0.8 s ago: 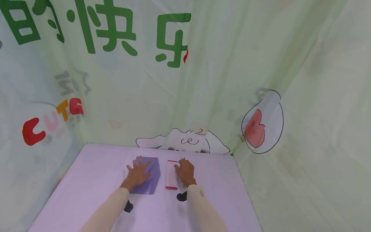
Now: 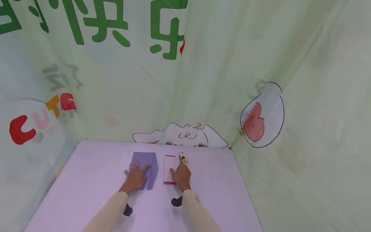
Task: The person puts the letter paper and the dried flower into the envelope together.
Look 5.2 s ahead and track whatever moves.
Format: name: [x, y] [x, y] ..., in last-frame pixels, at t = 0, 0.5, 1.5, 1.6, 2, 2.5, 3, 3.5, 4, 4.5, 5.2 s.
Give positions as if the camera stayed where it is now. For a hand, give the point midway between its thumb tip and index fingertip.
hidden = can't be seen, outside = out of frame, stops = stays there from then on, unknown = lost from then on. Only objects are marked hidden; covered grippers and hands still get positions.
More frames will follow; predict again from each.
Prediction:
folded pink letter paper with red edges: [169, 169] [169, 169] [171, 168] [171, 168] [166, 165] [156, 169] [154, 171] [151, 171] [150, 171] [148, 171] hidden
right hand: [182, 169] [182, 170] [186, 167] [186, 167] [180, 165] [170, 168] [169, 170] [166, 169] [163, 170] [160, 169] [157, 168]

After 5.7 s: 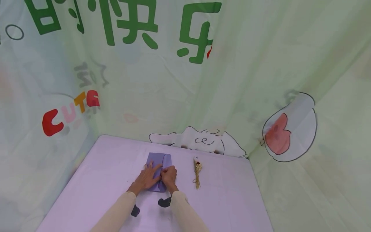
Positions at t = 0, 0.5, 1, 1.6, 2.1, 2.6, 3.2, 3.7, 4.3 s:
small dried flower bouquet: [197, 171] [197, 171] [197, 171] [197, 171] [200, 172] [200, 171] [201, 171] [192, 166] [172, 165]
right hand: [170, 171] [181, 165] [202, 164] [208, 171] [208, 175] [207, 175] [208, 174] [199, 170] [179, 167]

